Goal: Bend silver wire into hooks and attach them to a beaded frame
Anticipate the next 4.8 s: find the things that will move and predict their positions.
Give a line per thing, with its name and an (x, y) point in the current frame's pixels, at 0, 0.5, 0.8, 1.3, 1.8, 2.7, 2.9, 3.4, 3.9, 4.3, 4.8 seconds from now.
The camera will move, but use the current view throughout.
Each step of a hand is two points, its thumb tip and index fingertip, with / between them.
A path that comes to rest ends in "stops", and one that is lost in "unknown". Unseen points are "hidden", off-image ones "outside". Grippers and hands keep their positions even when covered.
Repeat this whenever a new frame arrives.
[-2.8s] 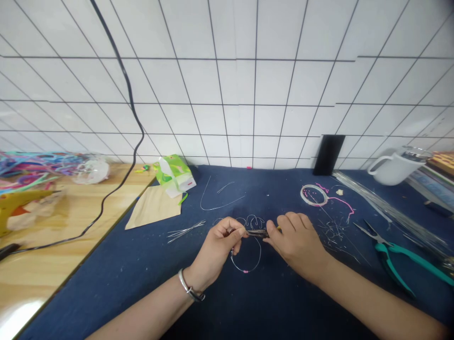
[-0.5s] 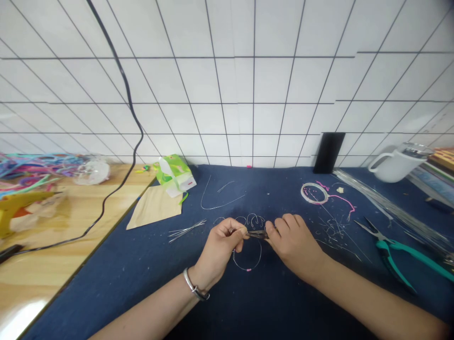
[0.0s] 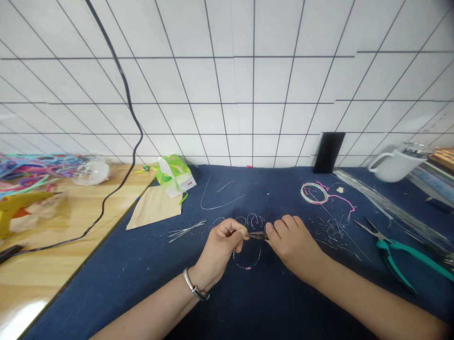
silver wire hoop with pink beads: (247, 251) (249, 252) (249, 251) (249, 252) (252, 249) (252, 247) (253, 244) (254, 241) stops
yellow-and-black-handled pliers: (265, 235) (264, 234) (264, 233) (264, 234) (265, 232) (264, 229) (265, 228) stops
left hand: (246, 232)/(246, 235) (247, 229)/(246, 234) (246, 231)/(245, 234) (246, 231)/(244, 235) (247, 228)/(246, 234) (245, 224)/(246, 230) (246, 225)/(247, 227) (246, 226)/(244, 225) stops
right hand: (273, 236)/(268, 226) (272, 234)/(268, 223) (273, 234)/(268, 223) (274, 235)/(268, 225) (270, 234)/(269, 223) (270, 232)/(267, 221) (269, 231)/(268, 219) (271, 229)/(268, 218) (269, 230)/(271, 217) (273, 227)/(270, 219) (276, 225)/(270, 218)

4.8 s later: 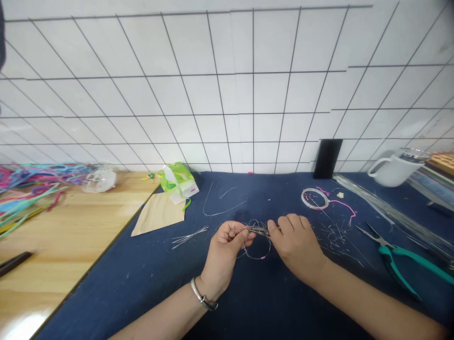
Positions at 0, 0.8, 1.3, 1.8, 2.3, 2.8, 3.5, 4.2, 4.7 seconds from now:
left hand: (249, 230)/(246, 229) (250, 230)/(247, 231) (250, 231)/(245, 230) (249, 231)/(245, 230) (250, 232)/(245, 230) (250, 231)/(245, 231) (250, 231)/(246, 230) (250, 235)/(249, 235) (248, 238)/(248, 243)
right hand: (277, 231)/(271, 224) (278, 231)/(272, 224) (276, 230)/(269, 223) (277, 230)/(270, 223) (278, 231)/(271, 223) (279, 231)/(271, 223) (278, 231)/(271, 224) (273, 238)/(276, 237) (271, 243)/(276, 245)

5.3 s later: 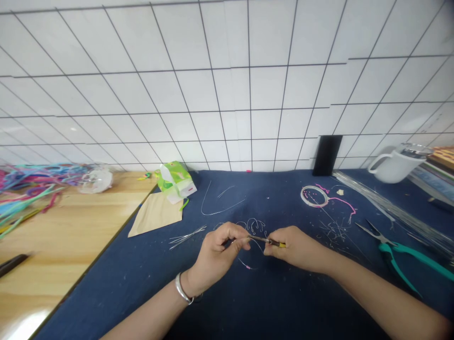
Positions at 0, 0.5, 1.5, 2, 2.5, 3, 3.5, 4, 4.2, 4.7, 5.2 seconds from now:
yellow-and-black-handled pliers: (271, 242) (268, 237) (270, 243) (269, 244) (271, 228) (267, 233) (267, 234) (267, 235) (267, 235) (267, 234) (271, 229)
left hand: (245, 239)/(246, 244) (247, 237)/(244, 236) (244, 239)/(244, 238) (244, 240)/(243, 238) (244, 235)/(240, 233) (247, 236)/(242, 239) (248, 236)/(243, 237) (248, 237)/(243, 240) (248, 237)/(242, 239) stops
right hand: (265, 251)/(273, 257) (269, 241)/(274, 245) (264, 248)/(273, 252) (262, 250)/(270, 257) (281, 226)/(273, 217) (280, 230)/(270, 221) (278, 230)/(269, 222) (277, 231)/(270, 222) (276, 232)/(270, 223) stops

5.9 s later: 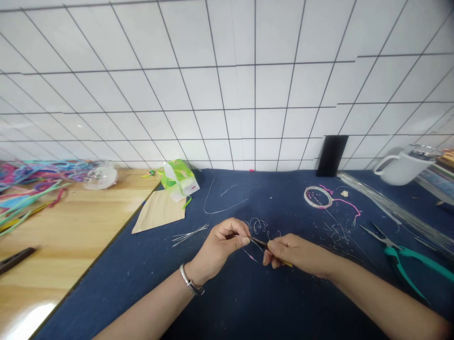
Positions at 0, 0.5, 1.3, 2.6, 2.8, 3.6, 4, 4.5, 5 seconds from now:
silver wire hoop with pink beads: (254, 250) (252, 251) (250, 251) (257, 256) (258, 261) (259, 262) (259, 262) (259, 251) (261, 266)
yellow-and-black-handled pliers: (270, 248) (271, 253) (270, 253) (271, 239) (271, 239) (273, 240) (272, 240) (273, 236) (277, 238)
left hand: (250, 239)/(246, 239) (250, 239)/(246, 240) (249, 238)/(243, 242) (250, 239)/(244, 241) (250, 240)/(244, 242) (250, 242)/(242, 244) (250, 242)/(242, 243) (250, 238)/(244, 241) (260, 246)/(255, 245)
right hand: (269, 243)/(266, 266) (270, 241)/(266, 271) (269, 240)/(267, 275) (270, 247)/(274, 226) (271, 246)/(273, 226) (272, 245)/(274, 226) (270, 247)/(272, 227) (271, 242)/(275, 228) (270, 249)/(273, 254)

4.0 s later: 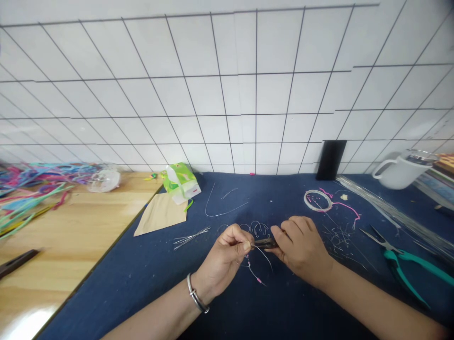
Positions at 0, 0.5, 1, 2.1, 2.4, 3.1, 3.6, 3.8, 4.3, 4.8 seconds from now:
silver wire hoop with pink beads: (260, 264) (260, 253) (262, 268) (255, 279) (255, 276) (257, 261) (261, 254) (262, 254) (258, 250) (256, 249)
yellow-and-black-handled pliers: (272, 243) (273, 239) (278, 241) (275, 265) (272, 261) (271, 254) (272, 248) stops
left hand: (251, 244)/(243, 245) (251, 240)/(245, 243) (260, 248)/(256, 248) (259, 254)/(253, 252) (256, 251)/(251, 249) (255, 241)/(252, 240) (246, 234)/(238, 222) (253, 242)/(251, 240) (261, 248)/(255, 240) (252, 240)/(254, 245)
right hand: (270, 249)/(273, 230) (271, 244)/(275, 231) (270, 252)/(273, 256) (275, 270)/(274, 284) (272, 265)/(273, 281) (271, 254)/(272, 275) (274, 249)/(274, 269) (273, 249)/(274, 267) (268, 255)/(277, 267) (269, 257)/(281, 266)

